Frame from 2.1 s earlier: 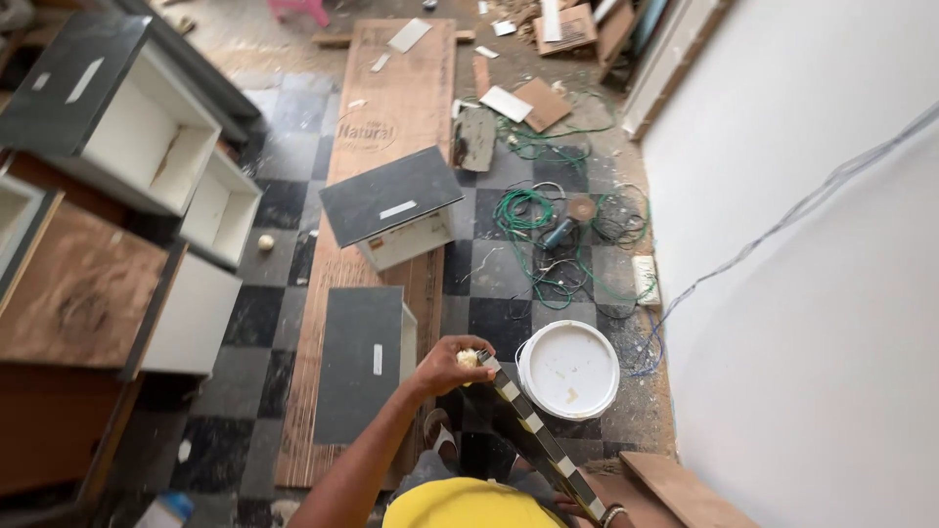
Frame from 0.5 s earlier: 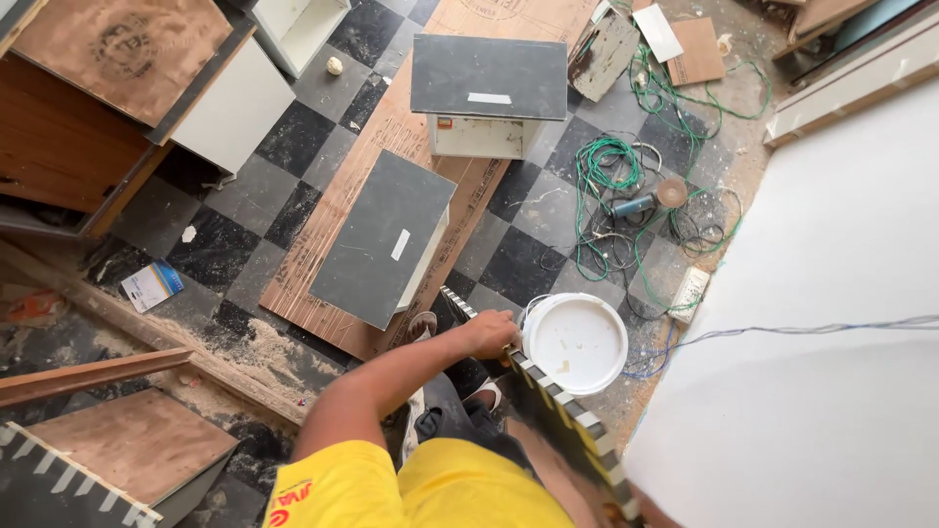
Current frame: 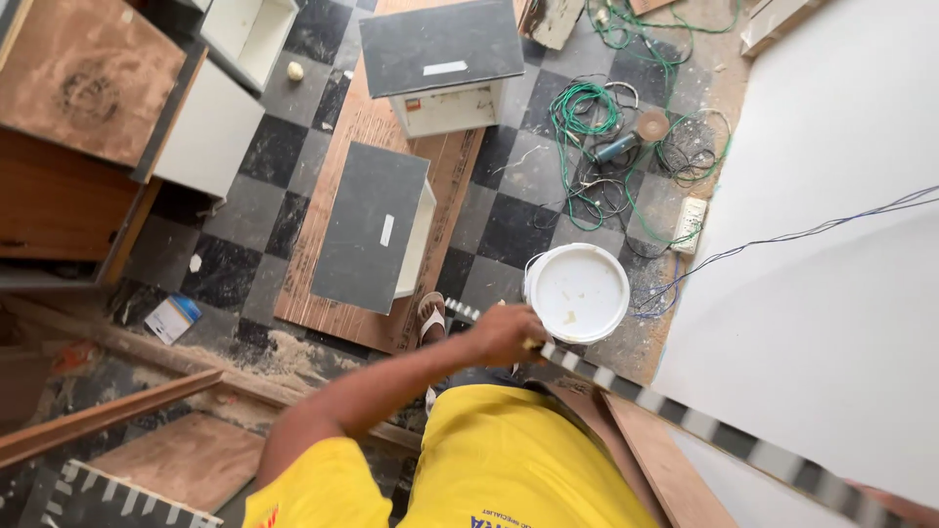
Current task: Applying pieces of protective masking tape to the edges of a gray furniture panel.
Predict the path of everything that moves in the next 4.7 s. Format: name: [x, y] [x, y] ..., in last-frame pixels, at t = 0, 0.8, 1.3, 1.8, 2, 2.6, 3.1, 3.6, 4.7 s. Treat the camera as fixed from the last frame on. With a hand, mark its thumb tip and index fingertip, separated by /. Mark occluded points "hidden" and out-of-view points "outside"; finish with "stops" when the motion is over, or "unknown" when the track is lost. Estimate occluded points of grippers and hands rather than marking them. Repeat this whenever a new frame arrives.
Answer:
long gray panel with taped edges: [653, 411] [435, 447] [380, 360] [317, 244] [300, 195] [292, 137] [355, 177] [344, 231] [320, 206]
crumpled ball of masking tape: [531, 345] [384, 480] [281, 436] [223, 260] [219, 196] [268, 137] [294, 188] [425, 290] [358, 328]
masking tape strip: hidden hidden hidden hidden hidden [310, 253] [379, 295] [397, 262] [357, 244]
masking tape strip: hidden hidden hidden hidden hidden [283, 261] [330, 274] [370, 284] [363, 291]
masking tape strip: hidden hidden hidden hidden hidden hidden [332, 329] [350, 306] [354, 315]
masking tape strip: hidden hidden hidden hidden hidden hidden [318, 347] [338, 326] [346, 336]
masking tape strip: hidden hidden hidden hidden hidden hidden [305, 365] [325, 343] [339, 355]
masking tape strip: hidden hidden hidden hidden hidden [334, 233] [402, 269] [423, 226] [378, 202]
left hand: [542, 363]/[547, 348] [408, 476]/[394, 453] [305, 437]/[283, 409] [238, 258]/[228, 248] [233, 194]/[223, 184] [278, 133]/[275, 131] [302, 169]/[306, 175] [431, 276]/[434, 280] [335, 323]/[345, 317]

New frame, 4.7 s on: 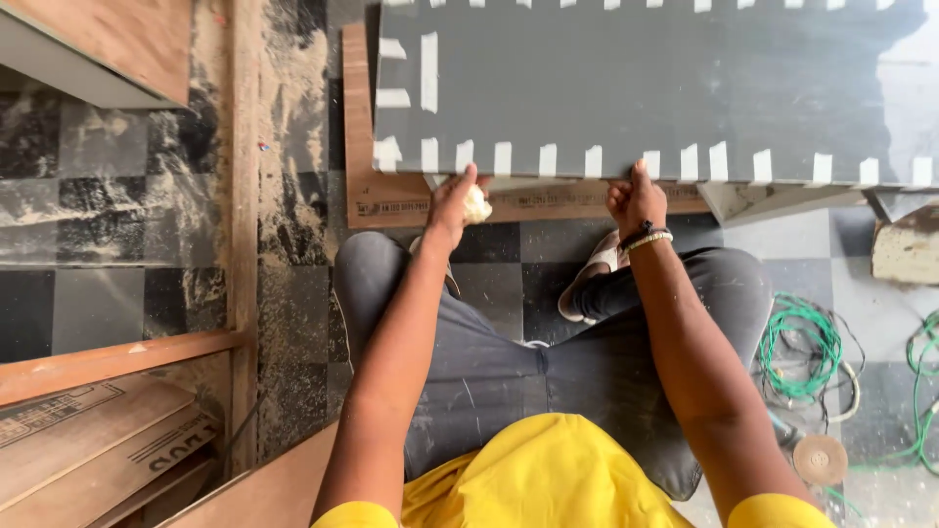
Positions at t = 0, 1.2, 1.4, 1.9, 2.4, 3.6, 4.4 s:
long gray panel with taped edges: [660, 85] [685, 125] [661, 114] [648, 109] [669, 113] [643, 131] [643, 131]
crumpled ball of masking tape: [475, 205] [537, 255] [549, 239] [550, 242] [551, 239] [554, 265] [529, 242]
masking tape strip: [593, 161] [610, 200] [610, 200] [613, 206] [613, 202] [583, 251] hidden
masking tape strip: [547, 160] [547, 160] [547, 160] [547, 160] [547, 160] [547, 160] [594, 187]
left hand: [476, 171]/[483, 181] [541, 219]/[544, 223] [543, 202]/[551, 213] [546, 204]/[551, 214] [547, 203]/[552, 212] [576, 249]/[580, 244] [541, 230]/[538, 223]
right hand: [643, 159]/[622, 176] [619, 194]/[619, 188] [622, 208]/[617, 201] [625, 201]/[623, 196] [621, 193]/[622, 193] [591, 253]/[584, 260] [593, 212]/[609, 173]

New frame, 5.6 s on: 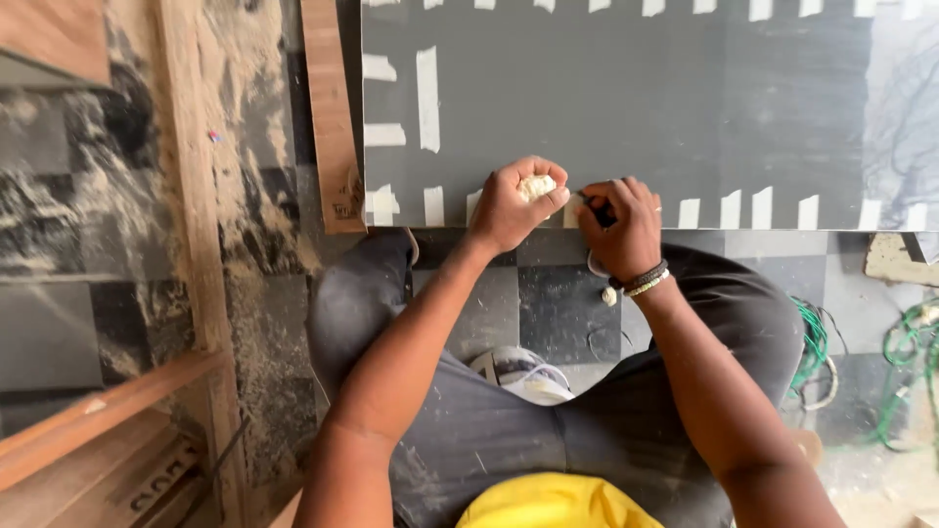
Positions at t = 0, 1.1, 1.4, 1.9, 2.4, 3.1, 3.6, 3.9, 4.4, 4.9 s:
crumpled ball of masking tape: [537, 188] [536, 197] [547, 209] [548, 201] [546, 202] [582, 243] [468, 156] [498, 150] [503, 159] [503, 163]
masking tape strip: [572, 211] [573, 240] [546, 252] [566, 224] hidden hidden hidden hidden hidden hidden
left hand: [566, 189]/[561, 179] [566, 202]/[561, 190] [565, 209]/[559, 150] [560, 194]/[574, 164] [569, 220]/[571, 165] [621, 274]/[589, 171] [481, 128]/[475, 122] [526, 128]/[517, 123] [534, 141]/[523, 133] [533, 148]/[521, 143]
right hand: [582, 207]/[588, 194] [550, 269]/[562, 241] [539, 285]/[540, 273] [584, 223]/[572, 221] [643, 171]/[635, 171] [609, 197]/[587, 182] [577, 186]/[580, 178] [578, 188]/[580, 183] [569, 188]/[572, 182] [559, 194]/[563, 185]

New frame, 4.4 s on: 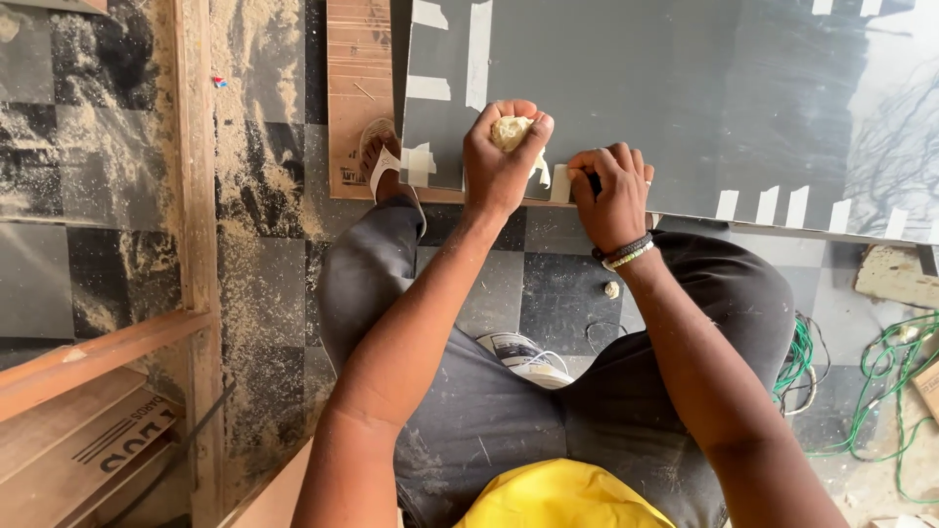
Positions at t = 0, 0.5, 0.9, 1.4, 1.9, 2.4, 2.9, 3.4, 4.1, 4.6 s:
crumpled ball of masking tape: [512, 135] [511, 139] [514, 139] [516, 136] [528, 147] [566, 182] [474, 111] [473, 101] [491, 110] [488, 114]
masking tape strip: [560, 183] [555, 184] [556, 183] [546, 220] [522, 247] [591, 186] hidden hidden hidden hidden
masking tape strip: [516, 183] [516, 183] [516, 183] [516, 183] [516, 183] [516, 183] [516, 183] [510, 173] [496, 177] [508, 179]
left hand: [547, 118]/[533, 110] [544, 126]/[530, 120] [548, 124]/[534, 118] [550, 126]/[536, 118] [562, 149]/[530, 121] [594, 221]/[579, 164] [452, 86]/[470, 86] [495, 99]/[474, 69] [519, 109]/[499, 83] [511, 106]/[494, 87]
right hand: [575, 171]/[578, 165] [565, 176]/[570, 167] [571, 165]/[577, 168] [546, 265]/[548, 239] [541, 278]/[540, 264] [597, 198]/[597, 182] [543, 195]/[558, 157] [522, 197]/[539, 155] [529, 173]/[532, 164] [530, 158]/[537, 161]

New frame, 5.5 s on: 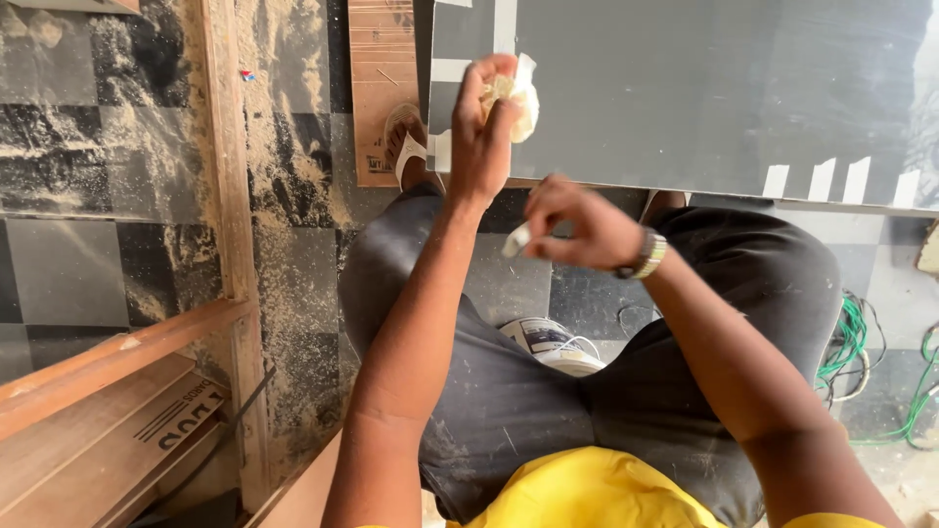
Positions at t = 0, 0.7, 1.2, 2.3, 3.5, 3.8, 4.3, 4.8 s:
crumpled ball of masking tape: [511, 107] [569, 157] [580, 157] [450, 83] [515, 120] [528, 125] [547, 145] [587, 170]
masking tape strip: [516, 241] [595, 156] hidden hidden hidden hidden hidden hidden
masking tape strip: [504, 141] [504, 141] [504, 141] [445, 156] [504, 189] [514, 260] [696, 124] [736, 121]
left hand: [511, 99]/[513, 67] [610, 189]/[592, 141] [607, 194]/[613, 119] [466, 49]/[458, 49] [556, 133]/[547, 113] [568, 137]/[557, 114] [577, 177]/[572, 124] [597, 204]/[611, 108]
right hand: [535, 256]/[540, 242] [588, 167]/[603, 154] [601, 115]/[609, 118] [506, 146]/[520, 127] [507, 229]/[515, 170] [528, 287]/[527, 257] [622, 158]/[575, 158] [593, 165]/[602, 142]

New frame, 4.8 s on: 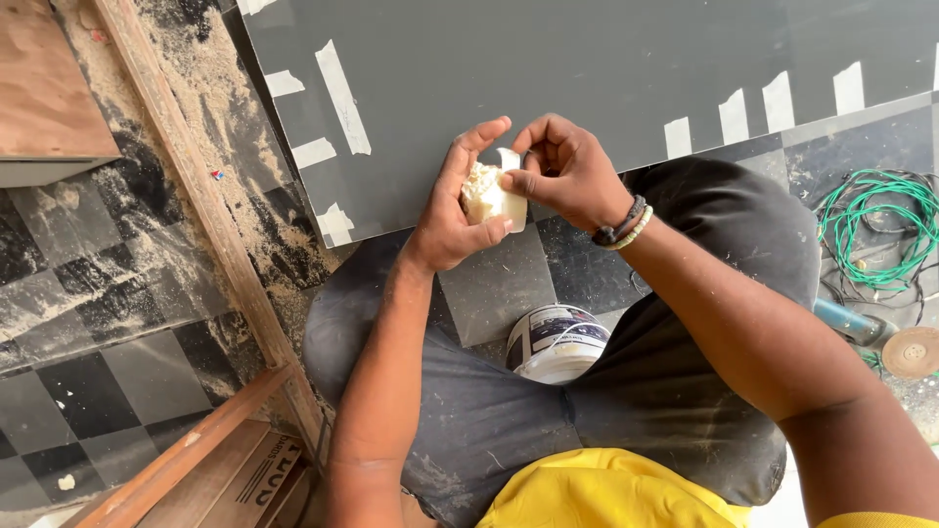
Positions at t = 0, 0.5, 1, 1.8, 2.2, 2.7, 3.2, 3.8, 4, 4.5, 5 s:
crumpled ball of masking tape: [491, 194] [492, 152] [574, 157] [542, 168] [543, 186] [562, 182] [550, 159] [547, 158] [551, 164] [536, 172] [561, 180]
masking tape strip: [676, 138] [676, 138] [676, 138] [676, 138] [594, 169] [591, 156] [596, 167] [582, 171] [576, 170] [574, 123] [573, 164]
left hand: [509, 224]/[497, 126] [505, 165]/[469, 79] [454, 230]/[476, 168] [534, 111]/[555, 147] [528, 129]/[557, 169] [557, 132]/[575, 164] [545, 107]/[557, 140] [545, 107]/[555, 139] [551, 116]/[559, 144] [538, 132]/[545, 149] [576, 142]/[574, 147]
right hand: [509, 180]/[514, 153] [535, 177]/[532, 113] [592, 152]/[553, 135] [643, 143]/[640, 133] [613, 166]/[616, 152] [605, 149]/[606, 144] [587, 156]/[593, 157] [552, 205]/[566, 162] [547, 197]/[562, 156] [552, 130]/[571, 104] [564, 150]/[568, 146]

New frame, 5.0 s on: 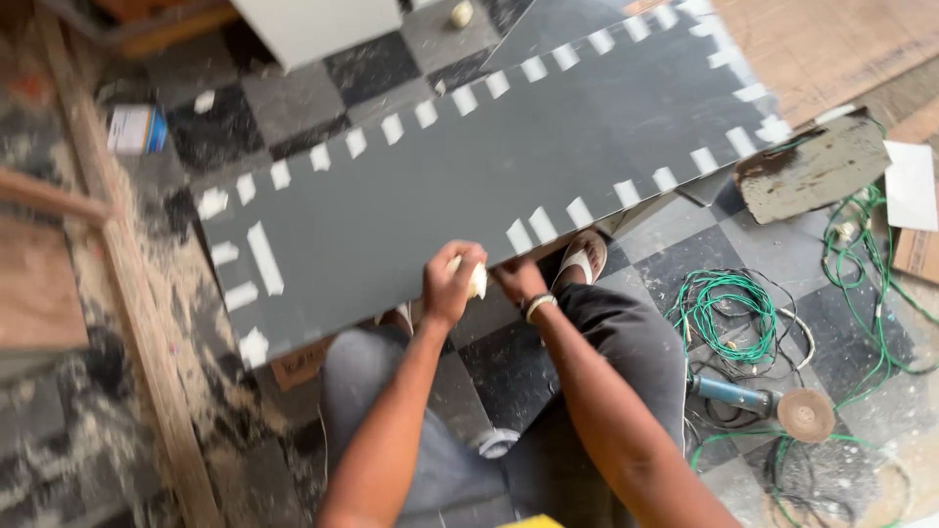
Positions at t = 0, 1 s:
masking tape strip: [494, 273] [482, 239]
left hand: [475, 249]/[479, 255] [478, 246]/[475, 219]
right hand: [492, 267]/[497, 265] [488, 246]/[497, 243]

